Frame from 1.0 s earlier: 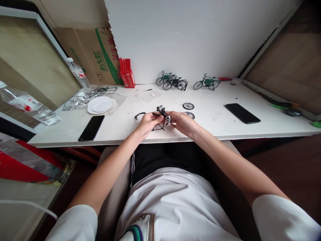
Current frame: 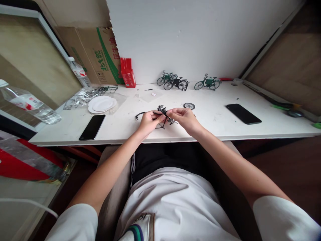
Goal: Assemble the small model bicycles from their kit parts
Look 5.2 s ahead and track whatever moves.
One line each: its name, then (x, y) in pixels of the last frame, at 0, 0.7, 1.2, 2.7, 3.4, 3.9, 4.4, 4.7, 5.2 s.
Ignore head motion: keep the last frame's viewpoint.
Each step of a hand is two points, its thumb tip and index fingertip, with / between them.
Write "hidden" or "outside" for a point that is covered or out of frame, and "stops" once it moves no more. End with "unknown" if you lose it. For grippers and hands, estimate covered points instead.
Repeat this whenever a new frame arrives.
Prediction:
black model bicycle frame: (162, 118) (162, 117) (163, 117) (163, 120) (163, 120) (164, 121) (157, 116) (150, 110) (156, 114)
small black screwdriver: hidden hidden hidden hidden hidden hidden (174, 115) (174, 115) (179, 106)
left hand: (168, 116)/(163, 115) (167, 115)/(163, 114) (167, 116)/(163, 114) (168, 115)/(166, 114) (168, 115)/(166, 114) (166, 113)/(166, 114) (160, 108)/(159, 109) (150, 100)/(149, 103) (158, 105)/(157, 107)
right hand: (166, 112)/(166, 116) (167, 110)/(166, 114) (166, 110)/(166, 115) (169, 112)/(168, 113) (168, 112)/(167, 113) (167, 114)/(166, 112) (176, 103)/(172, 107) (174, 112)/(172, 112) (177, 106)/(178, 107)

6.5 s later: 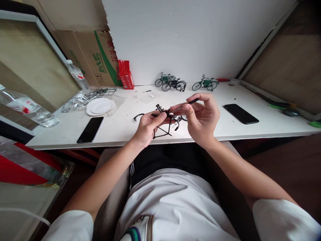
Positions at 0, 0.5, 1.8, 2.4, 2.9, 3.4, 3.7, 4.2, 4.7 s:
black model bicycle frame: (164, 123) (164, 123) (164, 124) (163, 124) (161, 122) (162, 123) (162, 123) (157, 117) (159, 118)
small black screwdriver: (187, 104) (186, 104) (183, 104) (178, 104) (176, 109) (178, 111) (180, 112) (173, 109) (176, 111)
right hand: (186, 107)/(188, 102) (186, 107)/(186, 99) (182, 104)/(183, 102) (181, 102)/(179, 92) (181, 104)/(182, 103) (181, 103)/(186, 111) (182, 102)/(190, 115) (176, 110)/(175, 111) (175, 108)/(177, 114)

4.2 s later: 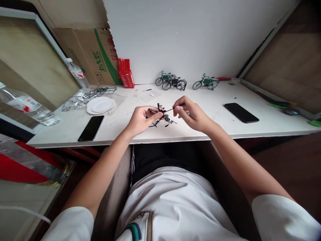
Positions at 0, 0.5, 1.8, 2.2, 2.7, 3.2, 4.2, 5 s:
small black screwdriver: (174, 108) (176, 109) (178, 111) (176, 112) (173, 117) (171, 117) (168, 117) (171, 113)
left hand: (164, 114)/(162, 112) (167, 115)/(163, 114) (163, 114)/(161, 111) (160, 114)/(160, 112) (156, 117)/(160, 116) (156, 118)/(160, 116) (153, 118)/(158, 116) (157, 116)/(160, 114)
right hand: (176, 109)/(175, 109) (175, 107)/(178, 113) (173, 114)/(173, 113) (170, 114)/(170, 115) (168, 114)/(168, 121) (167, 113)/(168, 120) (166, 116)/(165, 123) (170, 110)/(172, 121)

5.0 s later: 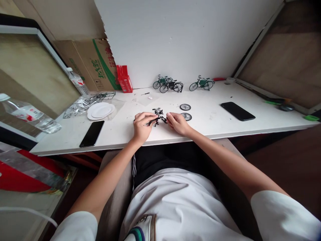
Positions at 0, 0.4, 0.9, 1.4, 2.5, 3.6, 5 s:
black model bicycle frame: (154, 120) (159, 122) (160, 122) (157, 112) (148, 115) stops
left hand: (156, 119)/(158, 117) (157, 121)/(163, 121) (158, 123)/(163, 121) (143, 109)/(144, 118) (157, 117)/(155, 114) stops
right hand: (168, 112)/(170, 123) (163, 120)/(173, 119) (163, 122)/(175, 118) (169, 114)/(179, 119) (172, 110)/(170, 115) (166, 115)/(165, 113) (166, 115)/(165, 113)

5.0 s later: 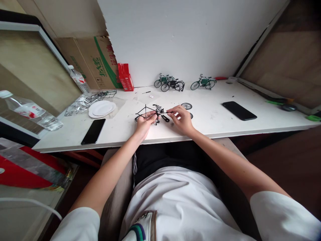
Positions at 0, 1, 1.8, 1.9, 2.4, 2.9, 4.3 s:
right hand: (168, 113)/(166, 112) (167, 114)/(166, 115) (166, 116)/(166, 121) (166, 116)/(165, 121) (170, 110)/(169, 114) (172, 111)/(169, 108) (173, 114)/(168, 112)

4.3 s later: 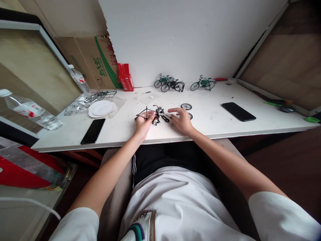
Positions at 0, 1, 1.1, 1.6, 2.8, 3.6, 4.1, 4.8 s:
black model bicycle frame: (148, 114) (149, 113) (149, 113) (149, 113) (162, 113) (151, 112) (150, 114) (153, 114)
left hand: (156, 113)/(153, 113) (157, 112)/(151, 113) (157, 112)/(151, 113) (157, 112)/(152, 113) (170, 128)/(165, 113) (148, 110)/(145, 111) (149, 110)/(147, 112) (153, 112)/(148, 112)
right hand: (172, 115)/(168, 112) (170, 114)/(166, 114) (171, 115)/(166, 115) (165, 121)/(165, 117) (171, 115)/(164, 111) (165, 109)/(163, 110) (161, 111)/(162, 111) (165, 107)/(164, 105)

